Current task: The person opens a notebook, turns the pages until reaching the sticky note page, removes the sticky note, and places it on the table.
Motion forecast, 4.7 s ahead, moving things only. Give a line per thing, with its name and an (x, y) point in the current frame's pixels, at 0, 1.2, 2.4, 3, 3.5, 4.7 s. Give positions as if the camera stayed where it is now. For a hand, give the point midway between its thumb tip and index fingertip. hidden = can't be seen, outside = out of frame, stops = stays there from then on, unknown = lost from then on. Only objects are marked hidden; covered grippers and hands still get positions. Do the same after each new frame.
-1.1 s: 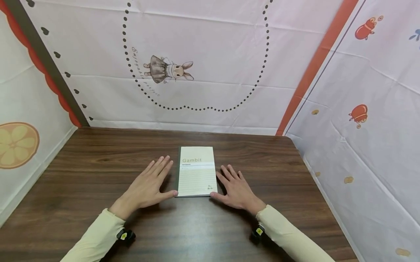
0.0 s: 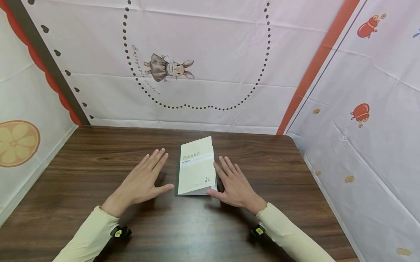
cream-covered lined notebook: (196, 167) (192, 166) (181, 168) (177, 168) (177, 169) hidden
right hand: (208, 177) (181, 175) (193, 171) (197, 177) (199, 179) unknown

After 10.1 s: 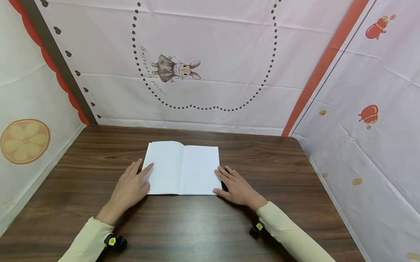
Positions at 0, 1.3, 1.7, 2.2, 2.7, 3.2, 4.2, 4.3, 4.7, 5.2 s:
left hand: (146, 173) (149, 183) (149, 182) (150, 183) (155, 176) (197, 173) (212, 184) (208, 182) (198, 170) (189, 161)

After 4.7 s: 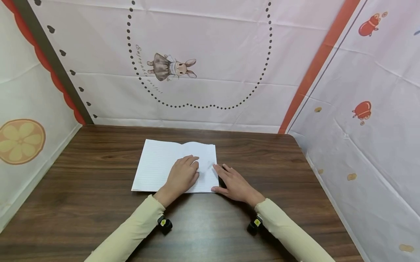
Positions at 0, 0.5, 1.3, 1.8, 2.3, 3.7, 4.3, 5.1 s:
left hand: (195, 169) (186, 159) (145, 164) (134, 179) (145, 174) (148, 180) (148, 181) (173, 172)

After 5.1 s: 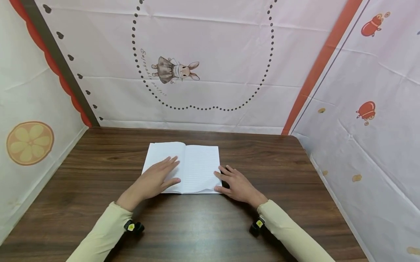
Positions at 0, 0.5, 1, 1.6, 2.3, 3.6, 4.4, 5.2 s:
left hand: (176, 172) (207, 183) (210, 187) (206, 181) (195, 168) (145, 179) (157, 178) (152, 182)

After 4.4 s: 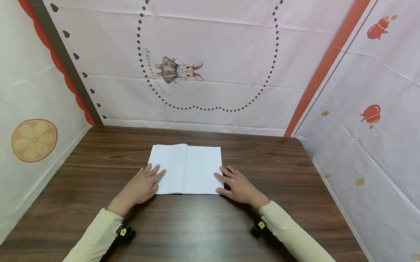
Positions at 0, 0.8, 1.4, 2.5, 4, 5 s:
left hand: (159, 177) (154, 181) (154, 181) (155, 178) (213, 185) (193, 163)

